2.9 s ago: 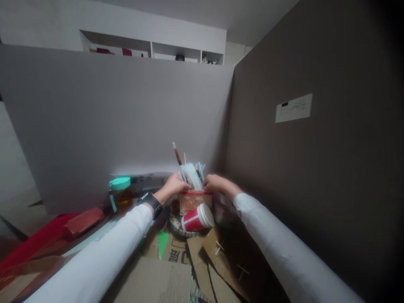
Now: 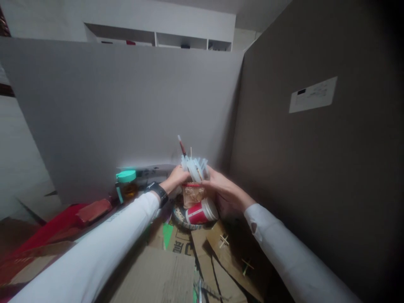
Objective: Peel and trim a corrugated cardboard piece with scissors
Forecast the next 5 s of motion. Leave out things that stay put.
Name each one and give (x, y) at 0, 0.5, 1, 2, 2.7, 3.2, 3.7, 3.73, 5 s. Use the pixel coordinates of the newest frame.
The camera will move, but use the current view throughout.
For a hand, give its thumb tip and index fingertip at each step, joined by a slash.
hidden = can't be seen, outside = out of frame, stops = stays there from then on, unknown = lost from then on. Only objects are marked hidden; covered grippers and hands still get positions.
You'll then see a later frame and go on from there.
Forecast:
bundle of glue sticks and brushes: (195, 170) (193, 168) (195, 166) (206, 155) (201, 123) (180, 122) (175, 152) (175, 153) (163, 170)
black pen: hidden hidden hidden hidden (208, 180) (208, 180) (208, 180) (208, 180) (195, 177)
left hand: (196, 168)/(195, 164) (199, 167)/(199, 164) (199, 167)/(201, 169) (202, 162)/(202, 154) (206, 139)/(203, 132) (191, 141)/(189, 139) (183, 164)/(184, 165) (183, 165)/(184, 166) (171, 174)/(174, 178)

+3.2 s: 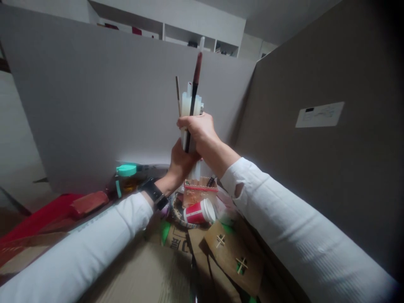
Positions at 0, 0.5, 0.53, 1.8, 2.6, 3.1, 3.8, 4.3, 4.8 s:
bundle of glue sticks and brushes: (190, 122) (181, 152) (182, 152) (167, 168) (166, 168) (166, 169) (166, 168) (165, 167) (188, 147)
black pen: (210, 182) (210, 182) (210, 182) (197, 177) hidden hidden hidden (202, 176) (213, 171)
left hand: (199, 142)/(196, 139) (187, 164)/(187, 164) (187, 164)/(188, 165) (175, 173)/(177, 177) (174, 172)/(177, 175) (173, 171)/(176, 176) (173, 171)/(177, 175) (174, 172)/(176, 175) (196, 152)/(196, 152)
right hand: (178, 118)/(182, 116) (171, 141)/(172, 143) (173, 141)/(172, 144) (202, 172)/(203, 170) (195, 179)/(198, 176) (188, 181)/(189, 181) (189, 183)/(189, 185) (200, 165)/(200, 165) (216, 158)/(215, 156)

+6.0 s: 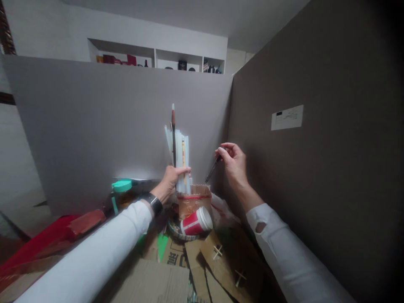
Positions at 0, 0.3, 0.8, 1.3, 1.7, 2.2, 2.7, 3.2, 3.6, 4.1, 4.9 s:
bundle of glue sticks and brushes: (181, 162) (189, 156) (198, 164) (206, 169) (205, 168) (201, 168) (202, 171) (201, 173) (200, 171) (201, 176) (204, 176)
black pen: (213, 169) (213, 171) (205, 181) hidden hidden hidden hidden hidden hidden hidden hidden
left hand: (189, 165)/(189, 166) (196, 159)/(196, 159) (203, 172)/(202, 170) (208, 178)/(208, 175) (207, 180)/(206, 177) (203, 177)/(203, 174) (205, 177)/(205, 175) (202, 178)/(202, 176) (201, 177)/(202, 174) (195, 180)/(195, 178) (201, 183)/(200, 179)
right hand: (218, 146)/(219, 144) (221, 153)/(219, 151) (207, 165)/(205, 165) (208, 171)/(207, 170) (205, 171)/(204, 169) (200, 169)/(200, 169) (198, 173)/(198, 172) (199, 179)/(200, 179) (195, 180)/(196, 179) (199, 184)/(199, 184) (206, 179)/(206, 179)

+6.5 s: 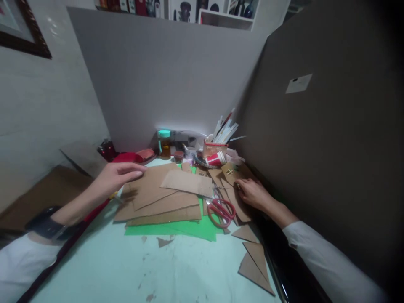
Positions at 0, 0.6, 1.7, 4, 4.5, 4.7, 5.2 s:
cardboard piece with two cross windows: (235, 178) (200, 214) (172, 225) hidden hidden hidden (168, 223)
rectangular corrugated cardboard piece: hidden hidden hidden hidden (246, 180) (243, 181) (206, 219)
left hand: (144, 172)/(147, 170) (137, 210)/(141, 207) (158, 220)/(161, 208) unknown
right hand: (235, 192)/(236, 187) (219, 211)/(212, 206) (202, 196)/(201, 190) (247, 191)/(249, 189) (251, 193)/(254, 191) (250, 192)/(252, 192) (241, 231)/(221, 215)

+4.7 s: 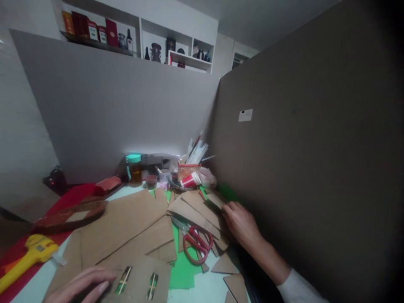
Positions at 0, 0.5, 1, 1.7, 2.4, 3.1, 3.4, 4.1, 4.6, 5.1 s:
cardboard piece with two cross windows: hidden (128, 286) hidden hidden (139, 293) (139, 293) (139, 293) (139, 293) (138, 278) (138, 265)
rectangular corrugated cardboard piece: (217, 202) (175, 269) outside (136, 285) (101, 293) outside (134, 285) (133, 299) (139, 299) (142, 297)
right hand: (225, 213)/(226, 213) (213, 276)/(191, 260) (175, 270)/(152, 256) (135, 301)/outside (155, 253)/(150, 259) (144, 288)/(143, 264) (162, 293)/(141, 281) (170, 293)/(140, 302) (164, 291)/(159, 268) (164, 288)/(155, 263)

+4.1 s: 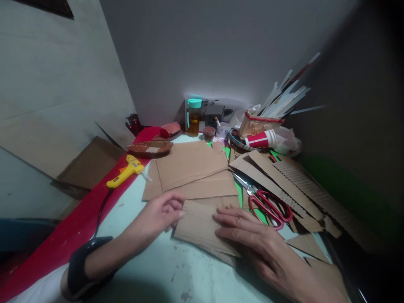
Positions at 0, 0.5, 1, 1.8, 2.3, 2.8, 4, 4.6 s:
cardboard piece with two cross windows: (218, 252) (216, 228) (214, 207) (219, 209) (220, 204) hidden (182, 171) (205, 207)
rectangular corrugated cardboard piece: (205, 227) (209, 229) (215, 231) (219, 222) (214, 219) (214, 218) (226, 232) (218, 253)
left hand: (187, 211)/(187, 204) (191, 213)/(190, 206) (192, 217)/(188, 203) (182, 214)/(179, 213) (182, 209)/(179, 205) (185, 205)/(185, 197) (165, 180)/(163, 164) (195, 225)/(197, 190)
right hand: (246, 243)/(215, 235) (237, 237)/(228, 215) (242, 237)/(232, 212) unknown

